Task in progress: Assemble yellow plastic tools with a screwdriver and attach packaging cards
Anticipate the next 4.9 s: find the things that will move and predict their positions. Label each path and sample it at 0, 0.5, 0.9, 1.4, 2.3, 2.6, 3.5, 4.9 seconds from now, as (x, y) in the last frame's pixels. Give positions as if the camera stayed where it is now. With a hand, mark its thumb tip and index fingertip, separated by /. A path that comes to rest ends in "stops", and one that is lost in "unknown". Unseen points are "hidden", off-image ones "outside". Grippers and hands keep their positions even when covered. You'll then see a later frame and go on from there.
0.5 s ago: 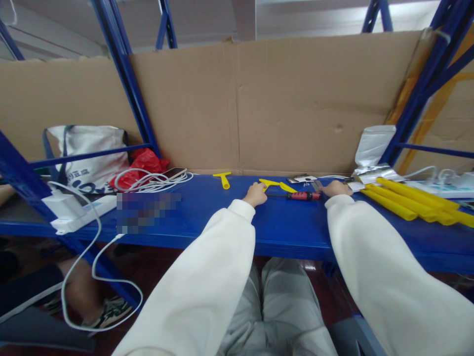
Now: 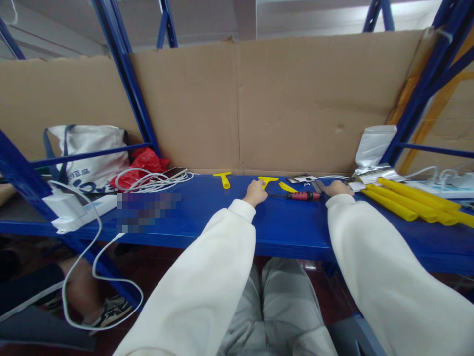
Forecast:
yellow T-shaped scraper handle: (266, 182) (264, 176) (274, 180) (280, 183) (284, 182) (283, 182) (284, 183) (275, 188)
metal scraper blade: (321, 185) (307, 178) (293, 171) (289, 174) (296, 171) (296, 171) (297, 172) (286, 184)
left hand: (261, 192)/(264, 184) (260, 187)/(262, 176) (265, 192)/(272, 183) (270, 191)/(278, 183) (273, 192)/(283, 185) (273, 192)/(282, 185) (274, 192)/(283, 187) (275, 191)/(285, 182)

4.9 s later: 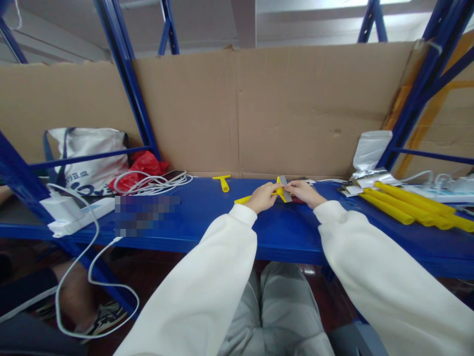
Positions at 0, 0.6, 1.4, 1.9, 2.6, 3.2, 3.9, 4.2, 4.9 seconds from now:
metal scraper blade: (285, 188) (283, 187) (282, 187) (281, 187) (281, 197) (281, 196) (282, 198) (280, 195) hidden
red and black screwdriver: (296, 200) (296, 200) (312, 201) (320, 201) (348, 203) stops
yellow plastic clamp plate: (285, 190) (285, 190) (285, 190) (285, 190) (285, 190) (285, 190) (292, 184) (296, 179) (283, 190)
right hand: (282, 187)/(285, 191) (289, 195)/(287, 198) unknown

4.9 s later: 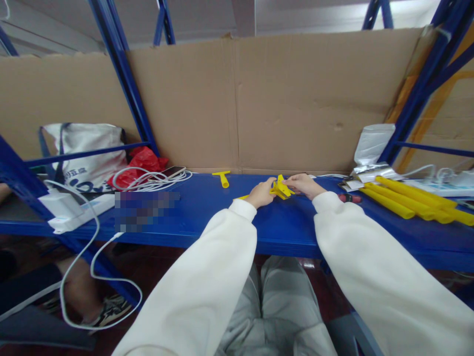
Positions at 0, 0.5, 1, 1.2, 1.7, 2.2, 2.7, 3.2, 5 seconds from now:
metal scraper blade: hidden hidden hidden hidden hidden hidden (285, 181) (287, 183) (291, 189)
left hand: (274, 195)/(275, 180) (277, 193)/(279, 186) (276, 192)/(280, 186) (276, 192)/(280, 186) (276, 190)/(278, 189) (275, 190)/(281, 186) (275, 189)/(281, 186) (275, 190)/(281, 184) (279, 195)/(284, 190)
right hand: (275, 179)/(289, 185) (276, 180)/(287, 186) (277, 181)/(287, 181) (278, 181)/(287, 179) (274, 179)/(285, 185) (275, 179)/(286, 185) (277, 179)/(287, 184) (285, 177)/(290, 181) unknown

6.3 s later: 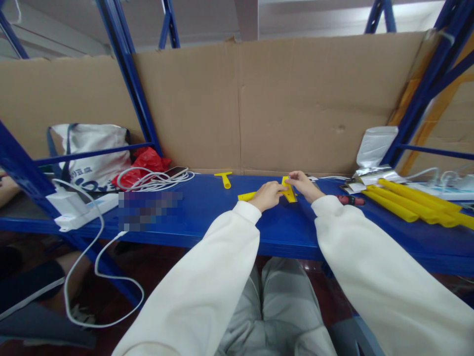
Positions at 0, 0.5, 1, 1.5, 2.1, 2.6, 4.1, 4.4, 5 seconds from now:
yellow T-shaped scraper handle: (281, 193) (280, 189) (279, 189) (276, 188) (279, 191) (280, 194) (262, 181) (263, 193) (265, 197)
yellow plastic clamp plate: (289, 190) (287, 184) (286, 184) (283, 184) (286, 190) (287, 190) (268, 160) (268, 171) (271, 177)
left hand: (281, 193)/(287, 190) (280, 190)/(286, 186) (278, 190)/(284, 184) (274, 191)/(279, 180) (274, 194)/(279, 192) (274, 198)/(278, 197) (271, 169)/(272, 172) (273, 181)/(272, 180) (277, 187)/(278, 186)
right hand: (286, 180)/(289, 176) (284, 176)/(286, 182) (285, 183)/(287, 185) (283, 184)/(283, 187) (316, 181)/(312, 181) (313, 190)/(308, 184) (301, 176)/(298, 179) (288, 173)/(287, 176) (281, 182)/(283, 184)

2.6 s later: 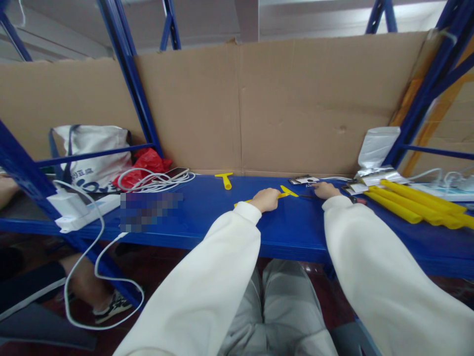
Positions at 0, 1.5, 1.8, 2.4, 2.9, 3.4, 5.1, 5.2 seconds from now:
yellow T-shaped scraper handle: (281, 195) (263, 181) (264, 194) (266, 198) stops
red and black screwdriver: (358, 200) (358, 200) (358, 200) (358, 200) (358, 200) (358, 200) hidden (318, 190)
yellow plastic clamp plate: (288, 191) (269, 161) (269, 172) (272, 178) (273, 178) (276, 179) (269, 180) (269, 180)
left hand: (275, 199)/(279, 198) (272, 170)/(273, 173) (274, 182)/(273, 181) (278, 188)/(279, 187) (279, 187)/(280, 186) (282, 187)/(282, 186) (274, 188)/(275, 186) (273, 188)/(274, 186)
right hand: (315, 191)/(309, 185) (302, 177)/(299, 179) (289, 174)/(288, 177) (282, 183)/(284, 185) (282, 183)/(280, 179) (283, 185)/(284, 183) unknown

